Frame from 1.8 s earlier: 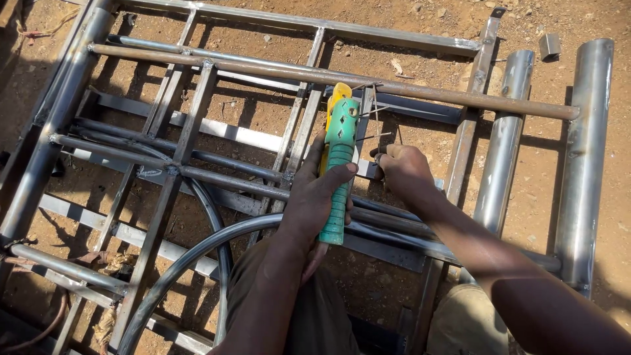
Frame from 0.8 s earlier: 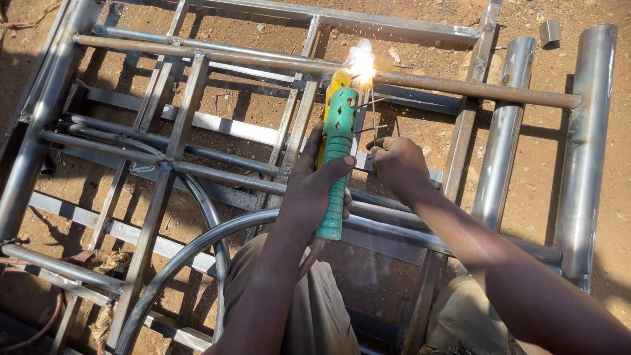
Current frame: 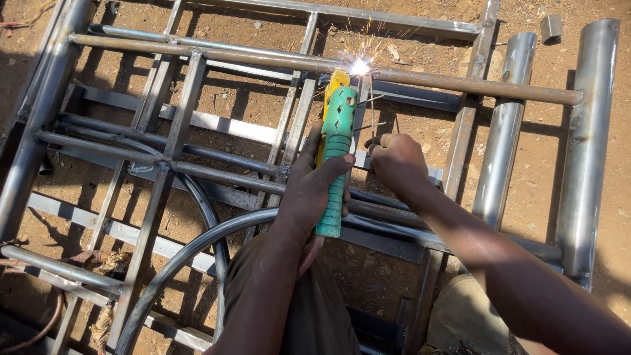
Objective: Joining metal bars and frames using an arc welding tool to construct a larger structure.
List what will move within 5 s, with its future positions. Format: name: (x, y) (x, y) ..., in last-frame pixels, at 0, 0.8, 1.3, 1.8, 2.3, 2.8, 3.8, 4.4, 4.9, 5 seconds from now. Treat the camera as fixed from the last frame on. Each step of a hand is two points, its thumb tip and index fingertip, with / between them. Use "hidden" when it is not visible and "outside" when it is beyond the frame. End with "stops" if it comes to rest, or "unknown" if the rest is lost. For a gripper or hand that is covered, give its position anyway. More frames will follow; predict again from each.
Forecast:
thin metal rod with cross pieces: (373, 109) (371, 109) (370, 109) (377, 102) (389, 99) (396, 99) (395, 100) (394, 99) (396, 102) (401, 99)
left hand: (348, 160)/(321, 127) (347, 161)/(321, 127) (348, 158)/(321, 124) (344, 158)/(318, 125) (345, 158)/(318, 124) (346, 156)/(320, 122) (337, 150)/(322, 126) stops
right hand: (377, 154)/(370, 156) (380, 154)/(373, 160) (372, 149)/(366, 152) (385, 142)/(378, 148) (413, 134)/(411, 129) (426, 134)/(416, 128) (425, 135)/(413, 128) (420, 136)/(412, 130) (420, 137)/(409, 130) (425, 134)/(413, 128)

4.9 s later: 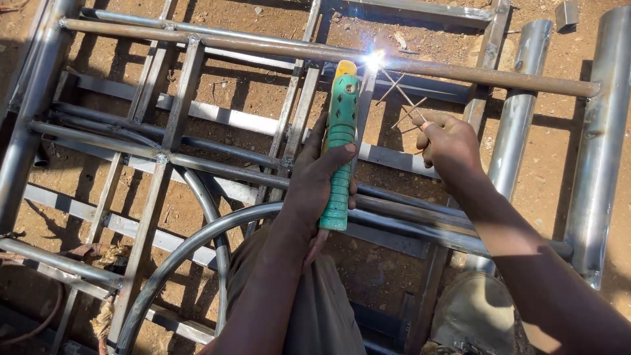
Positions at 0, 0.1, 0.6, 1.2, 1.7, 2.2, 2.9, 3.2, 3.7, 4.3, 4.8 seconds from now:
green and yellow electrode holder: (340, 142) (336, 142) (337, 142) (338, 143) (346, 145) (345, 143) (357, 146) (356, 148) (355, 134) stops
thin metal rod with cross pieces: (403, 93) (409, 89) (408, 93) (405, 94) (395, 98) (385, 102) stops
left hand: (350, 147)/(329, 115) (347, 145)/(325, 113) (349, 151)/(324, 114) (352, 147)/(327, 111) (360, 154)/(335, 115) (361, 151)/(335, 116) (370, 158)/(337, 117) (368, 160)/(336, 121) (368, 139)/(334, 102) (373, 144)/(333, 99) (368, 145)/(331, 102)
right hand: (428, 129)/(416, 122) (434, 127)/(421, 119) (439, 127)/(436, 111) (425, 138)/(421, 117) (411, 144)/(408, 125) (391, 150)/(392, 131) (384, 150)/(388, 137) (381, 152)/(389, 139) (377, 146)/(383, 136) (382, 142)/(390, 135) (379, 143)/(389, 133)

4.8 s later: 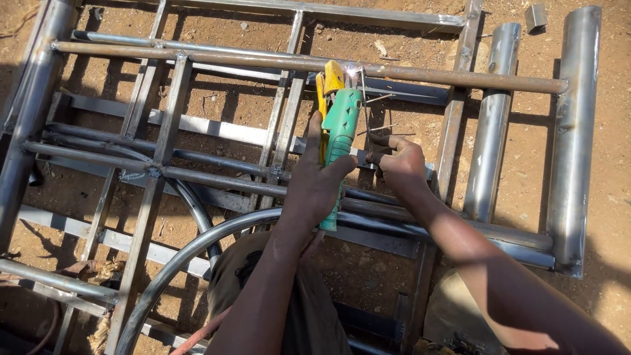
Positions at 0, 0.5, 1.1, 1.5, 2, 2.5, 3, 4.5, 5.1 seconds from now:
right hand: (362, 150)/(372, 140) (363, 157)/(371, 146) (361, 151)/(368, 141) (369, 156)/(377, 146) (367, 155)/(370, 144) (366, 156)/(371, 141) (366, 156)/(374, 145) (394, 148)/(391, 138) (384, 141)/(383, 132)

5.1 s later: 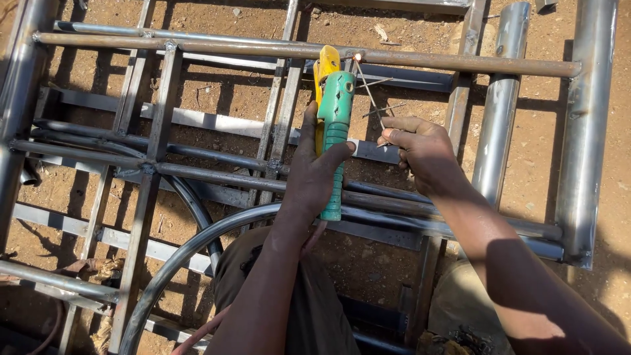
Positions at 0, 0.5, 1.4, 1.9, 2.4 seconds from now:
green and yellow electrode holder: (333, 132) (332, 133) (334, 135) (297, 191) (314, 304)
thin metal rod with cross pieces: (372, 97) (371, 99) (375, 100) (395, 175) (372, 207)
left hand: (345, 142)/(309, 107) (344, 141)/(309, 104) (342, 144)/(306, 105) (310, 201)/(268, 163) (320, 297)/(275, 257)
right hand: (385, 132)/(384, 122) (385, 133)/(383, 120) (391, 136)/(390, 128) (421, 200)/(423, 193) (419, 226)/(414, 214)

